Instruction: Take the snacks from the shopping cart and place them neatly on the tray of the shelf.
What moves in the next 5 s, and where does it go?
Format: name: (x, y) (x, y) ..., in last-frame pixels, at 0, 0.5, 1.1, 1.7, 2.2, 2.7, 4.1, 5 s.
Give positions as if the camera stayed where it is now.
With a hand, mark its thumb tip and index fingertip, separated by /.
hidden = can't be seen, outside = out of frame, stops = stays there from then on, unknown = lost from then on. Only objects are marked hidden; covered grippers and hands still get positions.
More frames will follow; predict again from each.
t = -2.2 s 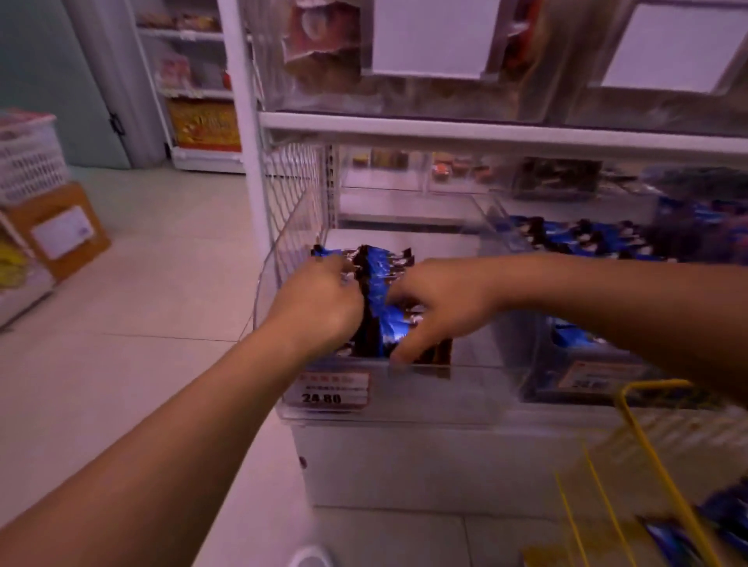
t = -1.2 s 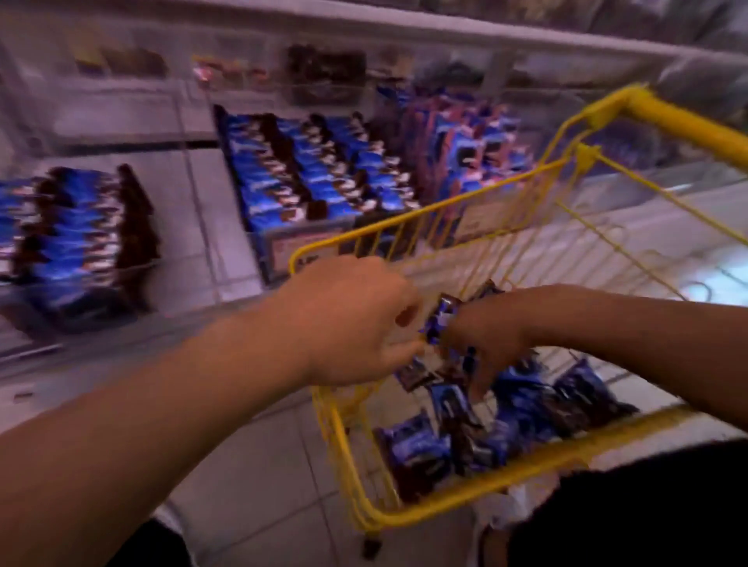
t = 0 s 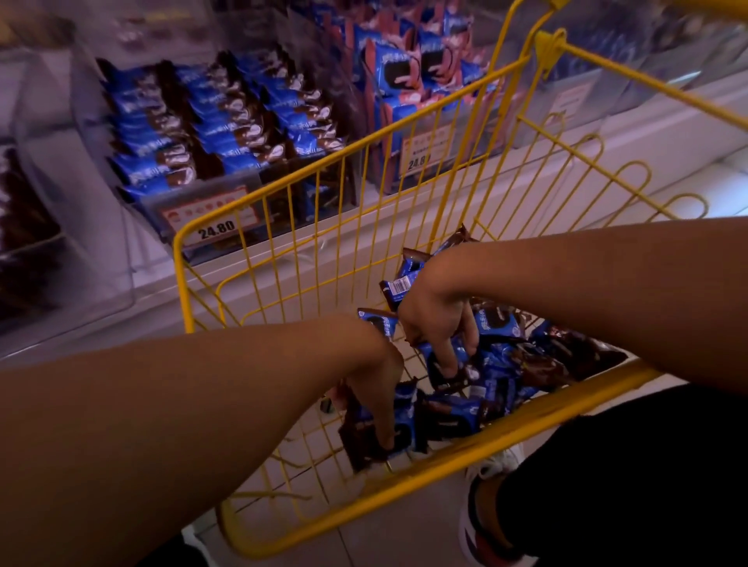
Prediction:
blue and brown snack packet: (450, 366) outside outside outside outside stops
blue and brown snack packet: (380, 427) outside outside outside outside outside outside (31, 136)
left hand: (395, 441)/(372, 405) (1, 34)/(89, 25) outside outside outside outside outside outside
right hand: (440, 370)/(423, 345) outside/(160, 35) outside outside outside outside outside (7, 142)/(27, 121)

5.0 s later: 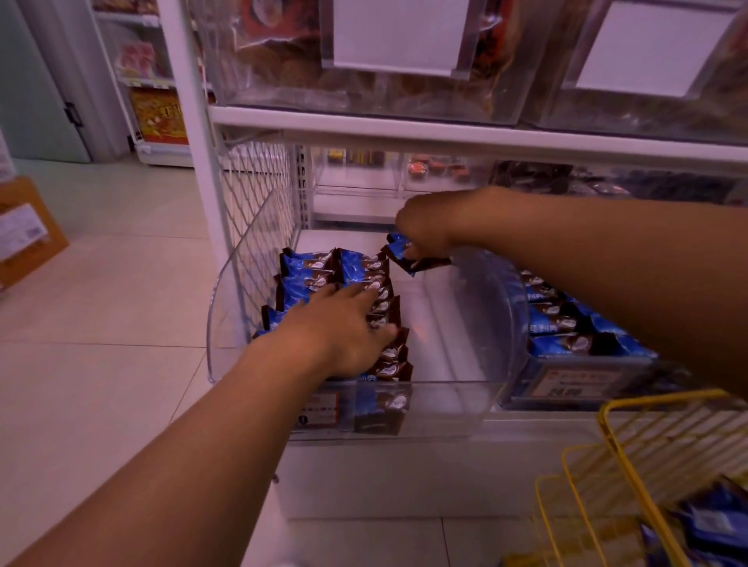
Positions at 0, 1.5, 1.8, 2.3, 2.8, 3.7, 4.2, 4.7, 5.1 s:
blue and brown snack packet: (415, 253) hidden hidden (425, 280) stops
left hand: (399, 325)/(374, 282) outside/(683, 566) outside outside/(719, 358) (677, 405)/(679, 355) outside/(725, 346) outside/(718, 327) (724, 339)/(699, 334) (742, 387)/outside
right hand: (403, 254)/(417, 242) outside outside outside outside outside outside outside outside

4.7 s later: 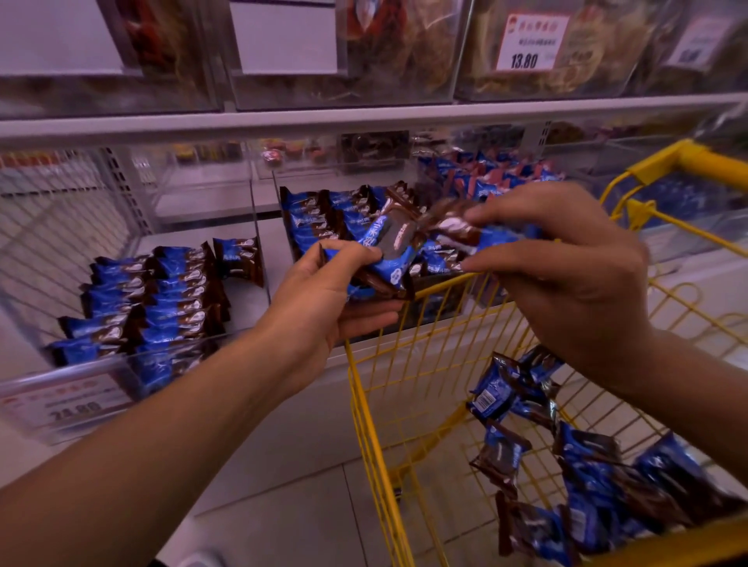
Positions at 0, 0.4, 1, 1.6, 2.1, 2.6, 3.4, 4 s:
bunch of blue and brown snack packets: (415, 243) (421, 277) (416, 278) (404, 292) (404, 297) (323, 238) (246, 274) (246, 273)
left hand: (380, 251)/(373, 251) (392, 281)/(397, 266) (441, 297)/(419, 255) (428, 331)/(391, 246) (416, 322)/(395, 253) (299, 274)/(281, 190) (200, 313)/(183, 281) (199, 315)/(181, 283)
right hand: (488, 241)/(467, 250) (444, 315)/(441, 283) (459, 253)/(461, 263) (424, 288)/(417, 236) (413, 335)/(408, 236) (301, 305)/(276, 234) (225, 299)/(241, 267) (247, 297)/(237, 240)

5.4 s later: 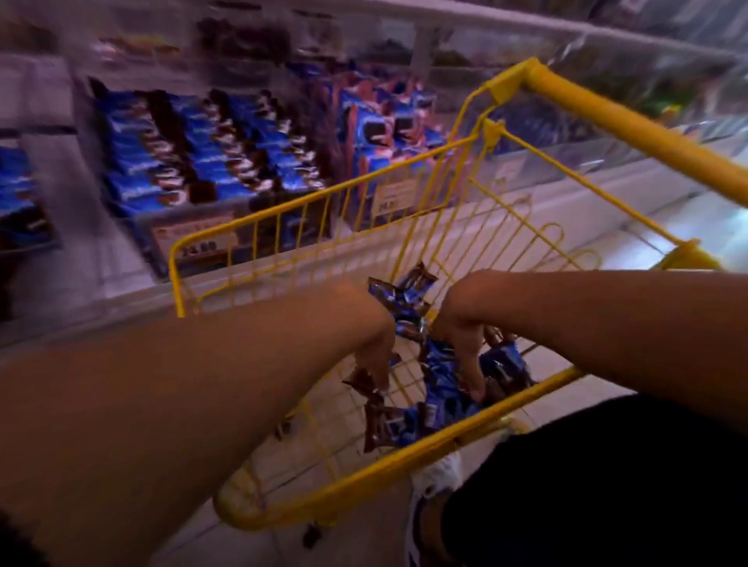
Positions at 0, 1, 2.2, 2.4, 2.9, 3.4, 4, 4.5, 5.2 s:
bunch of blue and brown snack packets: hidden (362, 329) (278, 237) (203, 252) (223, 212) (251, 212) (274, 232) (255, 197) (238, 173)
left hand: (395, 382)/(377, 344) (348, 334)/(347, 313) (247, 256)/(236, 220) (158, 239)/(208, 219) (208, 215)/(200, 195) (232, 202)/(230, 193) (265, 246)/(272, 227) (226, 189)/(241, 175) (221, 128)/(221, 113)
right hand: (464, 388)/(456, 348) (407, 371)/(381, 357) (319, 285)/(309, 229) (240, 308)/(229, 229) (272, 228)/(288, 224) (292, 203)/(282, 218) (280, 216)/(281, 222) (295, 192)/(280, 165) (219, 160)/(210, 152)

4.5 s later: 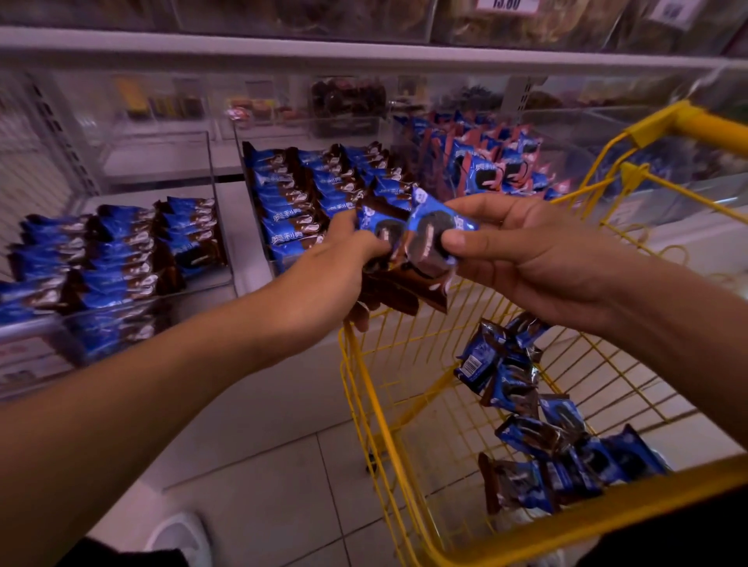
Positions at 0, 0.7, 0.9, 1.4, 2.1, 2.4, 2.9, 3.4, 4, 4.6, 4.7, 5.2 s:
bunch of blue and brown snack packets: (409, 248) (400, 227) (400, 236) (170, 173) (194, 264) (203, 263) (185, 253) stops
bunch of blue and brown snack packets: hidden hidden hidden hidden hidden hidden hidden hidden (475, 380) (415, 295) (388, 266) (369, 238)
blue and brown snack packet: hidden hidden hidden hidden hidden hidden (635, 456) (635, 456) (601, 453) (499, 276) (464, 243) (458, 218)
left hand: (380, 240)/(393, 227) (396, 190)/(373, 172) (358, 209)/(376, 197) (90, 177)/(108, 195) (134, 286)/(136, 249) (133, 284)/(140, 252) (335, 230)/(277, 245) (536, 385)/(549, 327) (476, 376)/(493, 363) (426, 313)/(435, 267) (400, 279)/(399, 231) (377, 267)/(381, 198)
right hand: (457, 247)/(433, 219) (405, 220)/(374, 208) (392, 233)/(379, 208) (149, 185)/(149, 162) (189, 287)/(186, 245) (205, 294)/(180, 227) (439, 299)/(458, 290) (601, 454)/(594, 427) (596, 441)/(580, 443) (524, 272)/(485, 262) (492, 237)/(462, 219) (451, 229)/(426, 203)

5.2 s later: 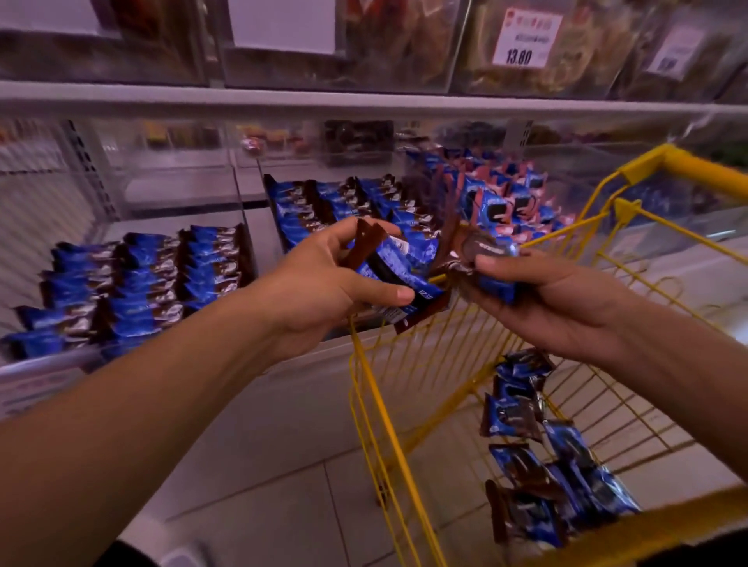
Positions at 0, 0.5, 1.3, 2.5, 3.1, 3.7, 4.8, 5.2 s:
bunch of blue and brown snack packets: (397, 275) (432, 261) (451, 328) (429, 280) (437, 269) (437, 289) (195, 295) (201, 314)
blue and brown snack packet: (482, 257) (507, 236) (500, 299) (470, 278) (487, 275) hidden hidden hidden
left hand: (407, 303)/(407, 237) (416, 282)/(433, 229) (438, 320)/(445, 307) (434, 305)/(406, 252) (379, 271)/(392, 248) (440, 272)/(440, 253) (130, 268)/(145, 276) (169, 312)/(166, 311)
right hand: (476, 268)/(449, 241) (512, 220)/(466, 221) (479, 287)/(453, 279) (465, 280)/(436, 279) (478, 295)/(451, 266) (447, 349)/(433, 240) (209, 308)/(201, 269) (215, 349)/(202, 307)

